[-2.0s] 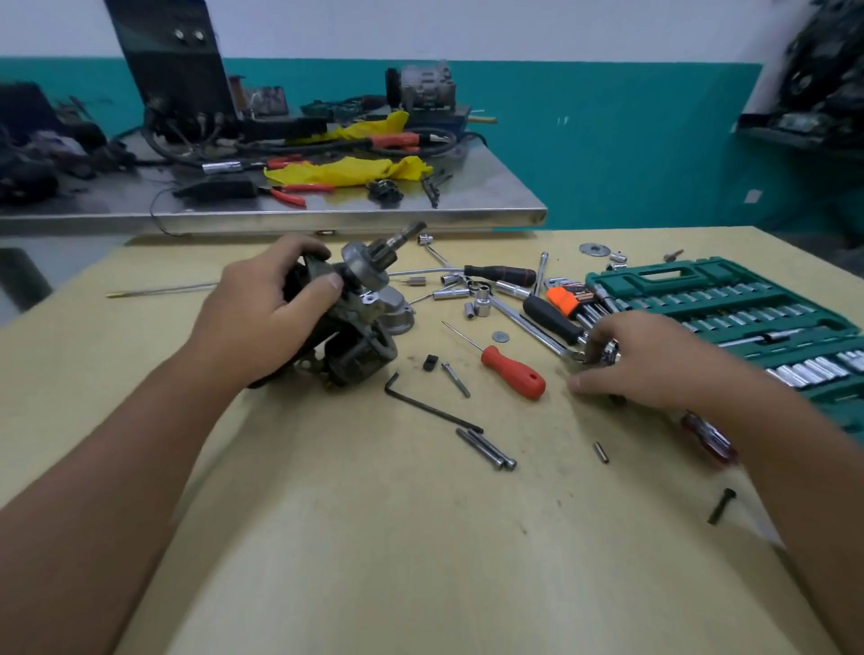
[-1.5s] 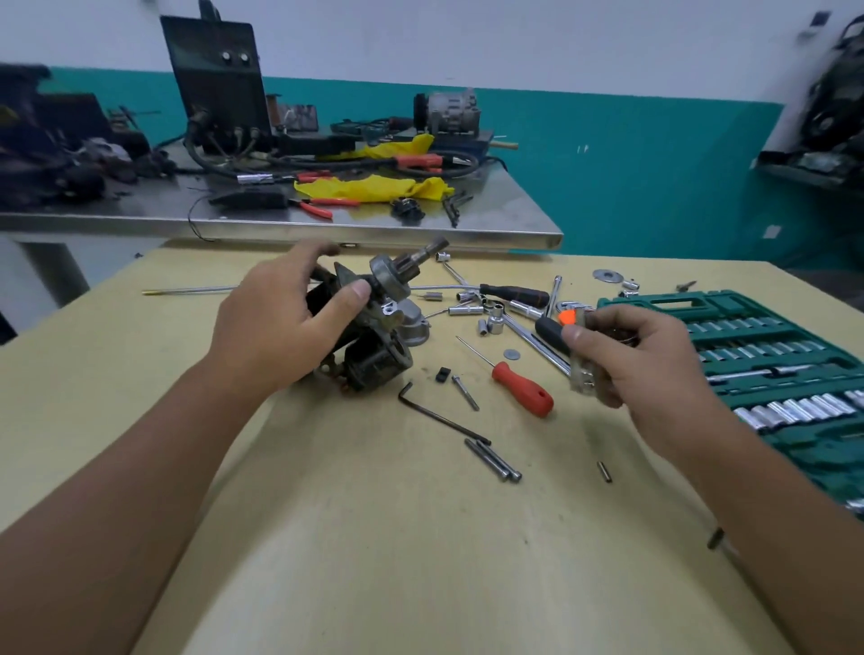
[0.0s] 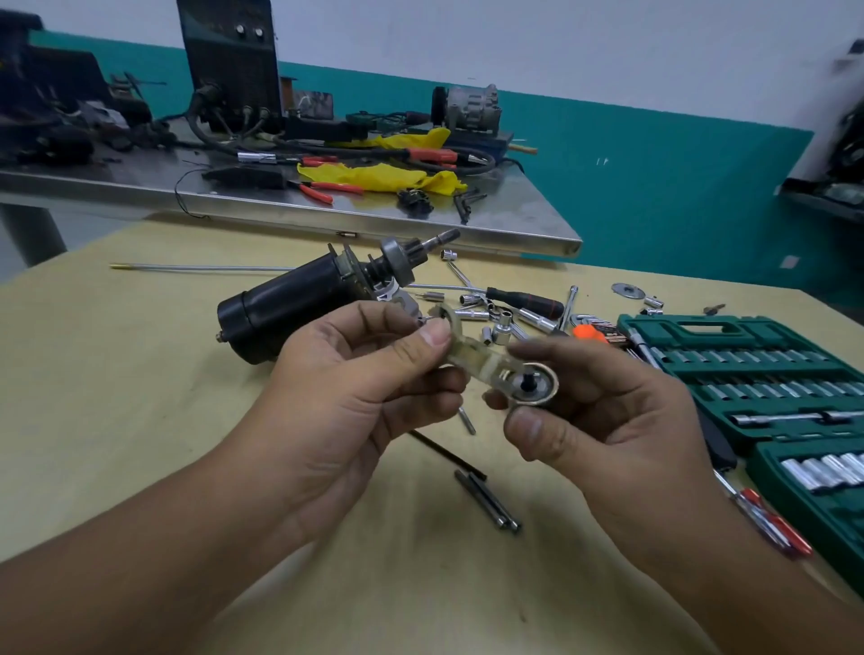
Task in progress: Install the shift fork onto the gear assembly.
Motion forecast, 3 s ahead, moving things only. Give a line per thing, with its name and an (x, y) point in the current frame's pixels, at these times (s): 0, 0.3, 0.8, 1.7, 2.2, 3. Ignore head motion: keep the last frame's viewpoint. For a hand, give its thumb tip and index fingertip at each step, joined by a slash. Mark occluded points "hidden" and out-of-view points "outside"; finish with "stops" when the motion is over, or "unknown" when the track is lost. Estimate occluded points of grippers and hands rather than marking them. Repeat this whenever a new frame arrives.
beige plastic shift fork: (473, 354) (480, 361) (482, 384) (447, 385) (449, 395) hidden
metal solenoid plunger: (532, 384) (537, 370) (536, 381) (537, 387) (536, 410) (526, 406)
left hand: (449, 347)/(432, 336) (454, 345)/(459, 305) (507, 445)/(510, 359) (487, 382)/(497, 354) (507, 399)/(499, 355) (495, 412)/(474, 400)
right hand: (513, 425)/(510, 343) (523, 393)/(525, 352) (507, 419)/(547, 350) (515, 429)/(547, 359) (495, 441)/(518, 371) (490, 434)/(513, 384)

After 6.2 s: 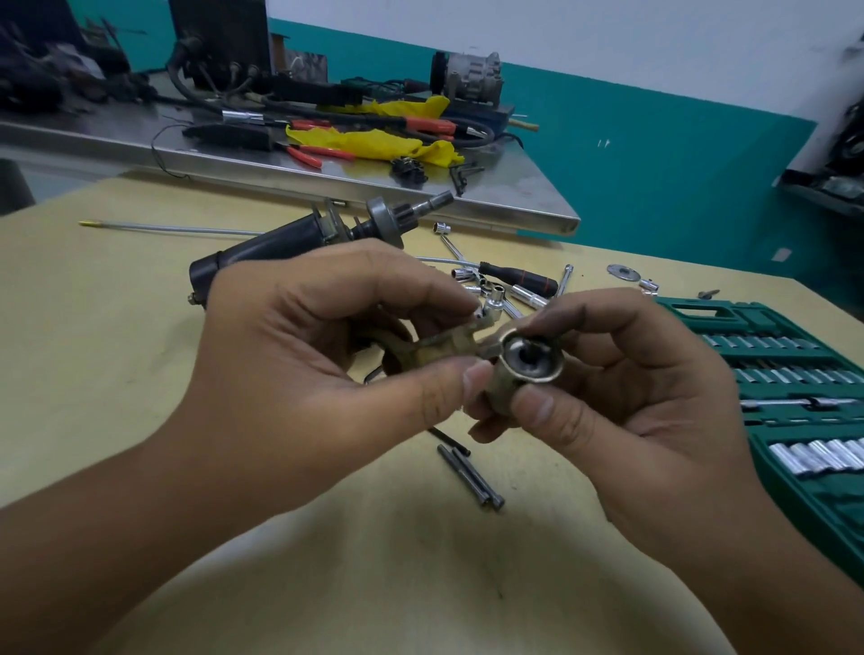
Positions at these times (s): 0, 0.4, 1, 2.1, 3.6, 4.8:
black starter motor: (277, 249) (277, 249) (277, 249) (277, 249) (326, 266) (240, 288)
beige plastic shift fork: hidden (440, 366) (453, 376) (470, 381) (515, 325) (386, 104)
metal solenoid plunger: (524, 365) (519, 385) (525, 384) (527, 389) (581, 366) (383, 207)
pinion drive gear: (387, 220) (387, 220) (387, 220) (387, 220) (388, 215) (270, 178)
right hand: (521, 399)/(525, 344) (471, 419)/(508, 352) (479, 423)/(530, 351) (485, 408)/(495, 352) (510, 358)/(526, 329) (355, 135)/(403, 120)

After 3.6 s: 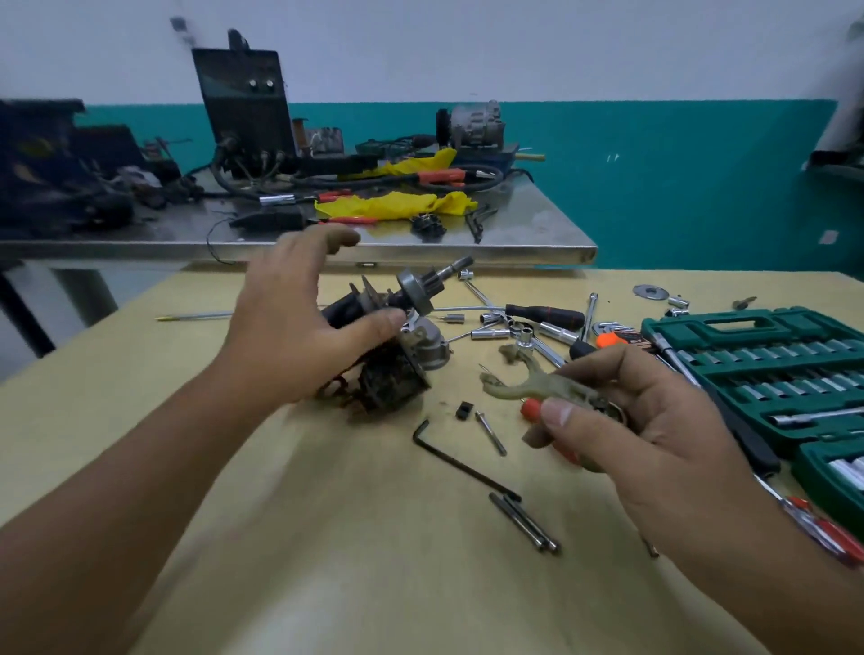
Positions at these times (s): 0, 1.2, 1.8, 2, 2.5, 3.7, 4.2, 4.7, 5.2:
black starter motor: (371, 344) (312, 382) (293, 379) (270, 378) (229, 386) (245, 383) (232, 395) (227, 386) (219, 399)
beige plastic shift fork: (543, 384) (412, 232) (353, 279) (349, 282) (329, 276) (341, 300) (340, 299) (336, 289) (324, 292)
metal solenoid plunger: (607, 416) (419, 310) (384, 320) (381, 326) (349, 334) hidden (353, 367) (337, 370) (325, 377)
pinion drive gear: (419, 290) (320, 286) (294, 278) (304, 278) (285, 280) (288, 229) (284, 225) (284, 211) (267, 238)
left hand: (403, 319)/(368, 242) (352, 393)/(283, 311) (336, 386)/(270, 310) (337, 392)/(278, 310) (300, 307)/(306, 246) (277, 254)/(283, 191) (277, 244)/(262, 191) (277, 234)/(258, 179) (262, 264)/(256, 214)
right hand: (542, 416)/(554, 385) (392, 263)/(426, 237) (353, 309)/(365, 253) (340, 329)/(357, 266) (369, 284)/(351, 278) (369, 307)/(360, 301) (385, 309)/(354, 314) (374, 316)/(362, 321) (345, 313)/(341, 322)

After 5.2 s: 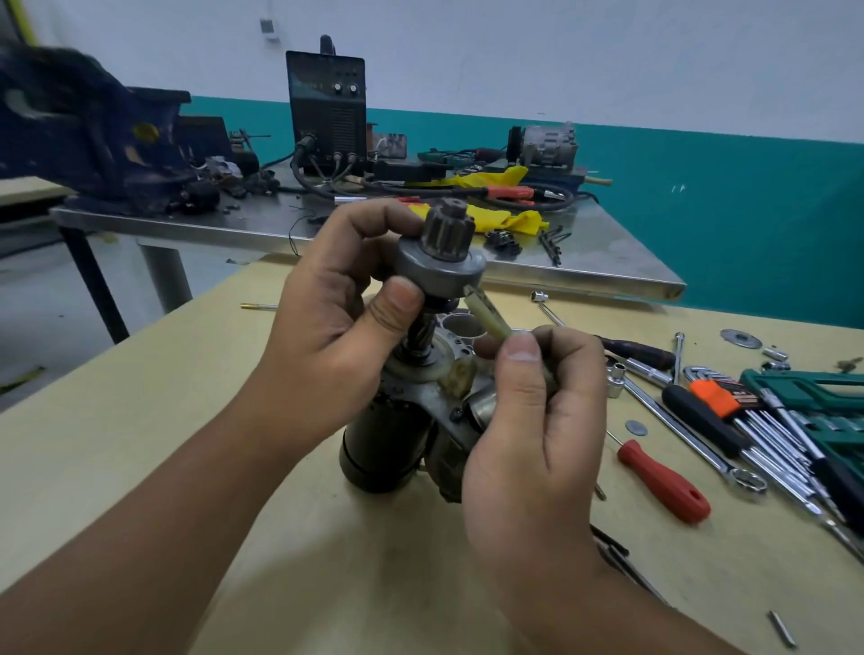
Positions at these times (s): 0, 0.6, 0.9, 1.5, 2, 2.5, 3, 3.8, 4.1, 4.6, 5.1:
black starter motor: (398, 421) (383, 413) (362, 402) (344, 384) (341, 386) (334, 387) (328, 389) (312, 397) (302, 382) (363, 416) (361, 415)
beige plastic shift fork: (491, 319) (460, 324) (420, 290) (394, 269) (391, 278) (382, 277) (390, 282) (392, 304) (319, 258) (405, 288) (385, 276)
metal solenoid plunger: (483, 406) hidden hidden hidden hidden hidden hidden hidden (344, 293) (428, 320) (416, 317)
pinion drive gear: (441, 257) (422, 253) (375, 233) (340, 215) (346, 199) (345, 211) (352, 217) (344, 242) (254, 228) (329, 249) (318, 241)
left hand: (421, 281)/(425, 230) (401, 249)/(430, 211) (348, 213)/(385, 208) (329, 216)/(333, 199) (322, 207)/(335, 179) (316, 200)/(344, 185) (317, 210)/(351, 192) (356, 259)/(340, 211) (273, 239)/(260, 213) (381, 289)/(339, 231) (302, 239)/(335, 230)
right hand: (517, 344)/(500, 351) (477, 326)/(475, 337) (418, 287)/(425, 310) (397, 262)/(391, 275) (398, 271)/(396, 282) (397, 274)/(396, 276) (415, 283)/(401, 300) (353, 299)/(380, 289) (312, 361)/(347, 307) (390, 334)/(401, 308) (428, 299)/(395, 302)

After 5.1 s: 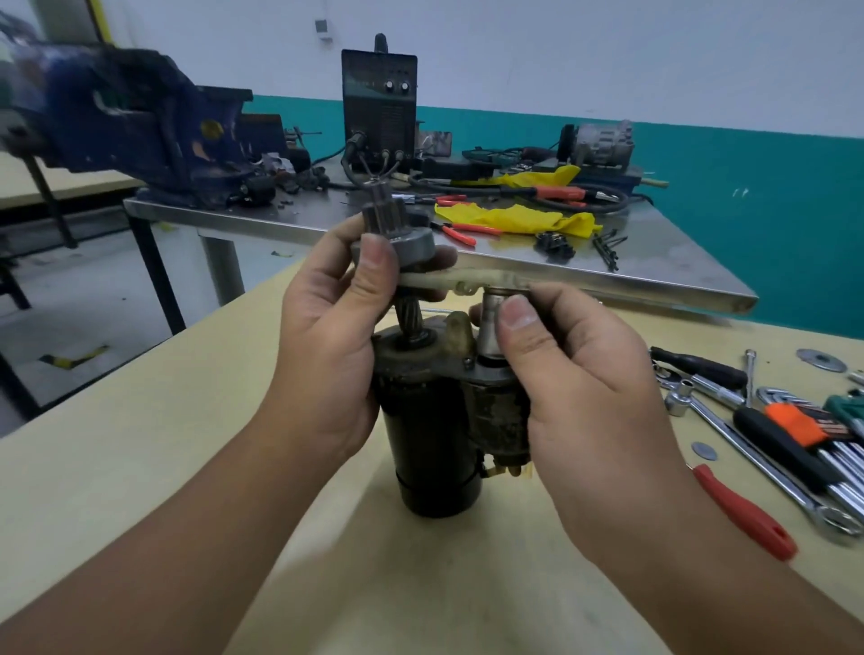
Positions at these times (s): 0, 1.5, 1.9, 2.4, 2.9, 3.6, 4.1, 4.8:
black starter motor: (432, 421) (418, 411) (420, 415) (416, 419) (423, 420) (431, 423) (448, 432) (595, 487)
beige plastic shift fork: (466, 280) (463, 279) (443, 292) (436, 301) (455, 306) (474, 329) (495, 329) (695, 384)
metal solenoid plunger: (495, 324) (514, 315) (489, 321) (485, 341) (518, 341) (502, 353) (514, 354) (711, 414)
pinion drive gear: (394, 240) (391, 232) (396, 247) (387, 247) (409, 252) (402, 290) (410, 294) (613, 329)
left hand: (381, 238)/(410, 230) (399, 238)/(395, 213) (380, 248)/(394, 230) (380, 255)/(388, 248) (392, 256)/(409, 260) (443, 298)/(433, 264) (479, 372)/(437, 267) (711, 417)/(670, 281)
right hand: (511, 305)/(473, 307) (463, 292)/(471, 306) (439, 324)/(461, 326) (416, 388)/(482, 284) (461, 327)/(460, 325) (566, 297)/(524, 313) (618, 385)/(607, 394) (737, 403)/(744, 329)

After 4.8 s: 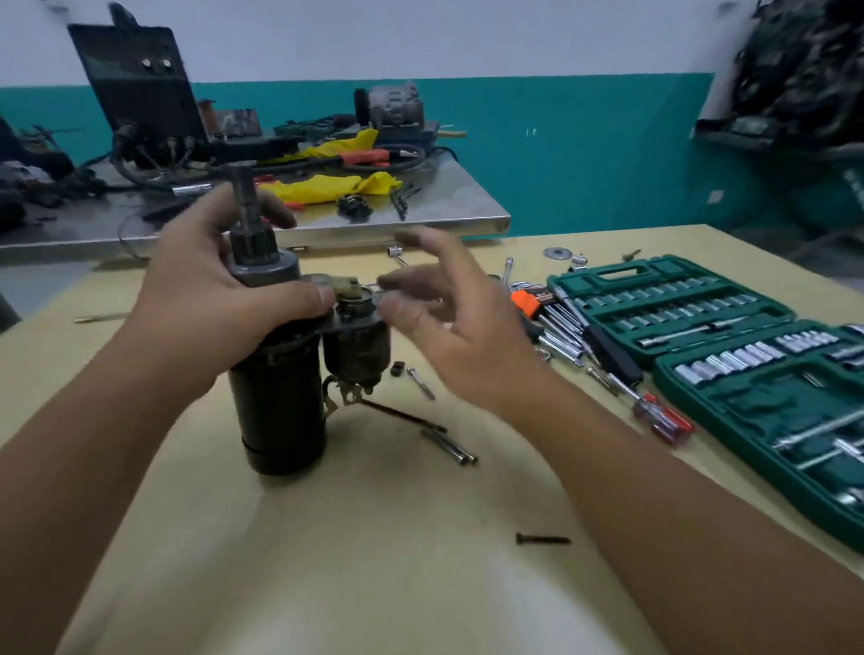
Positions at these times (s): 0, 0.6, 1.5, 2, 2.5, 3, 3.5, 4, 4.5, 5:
black starter motor: (283, 378) (238, 381) (259, 383) (243, 390) (241, 393) (228, 396) (223, 401) (181, 414) (201, 389) (190, 394)
beige plastic shift fork: (337, 286) (255, 273) (302, 287) (294, 284) (282, 287) (287, 293) (292, 301) (268, 317) (238, 279) (218, 286)
metal solenoid plunger: (355, 304) (278, 284) (324, 298) (321, 300) (316, 301) (312, 302) (319, 315) (293, 330) (270, 313) (248, 298)
pinion drive gear: (259, 261) (158, 272) (234, 272) (235, 273) (232, 273) (214, 277) (216, 278) (188, 290) (138, 268) (126, 273)
small metal pivot pin: hidden (545, 444) (373, 302) (315, 300) hidden hidden hidden hidden hidden hidden
left hand: (348, 305)/(300, 216) (248, 282)/(197, 240) (292, 325)/(273, 258) (287, 325)/(269, 250) (281, 330)/(265, 251) (258, 336)/(258, 253) (255, 337)/(259, 252) (234, 339)/(234, 270) (190, 308)/(175, 251) (191, 326)/(172, 255)
right hand: (380, 292)/(395, 241) (477, 366)/(486, 358) (364, 298)/(368, 293) (305, 298)/(296, 290) (288, 309)/(286, 283) (267, 332)/(289, 284) (266, 335)/(272, 283) (222, 355)/(259, 303) (157, 296)/(183, 278) (170, 303)/(191, 251)

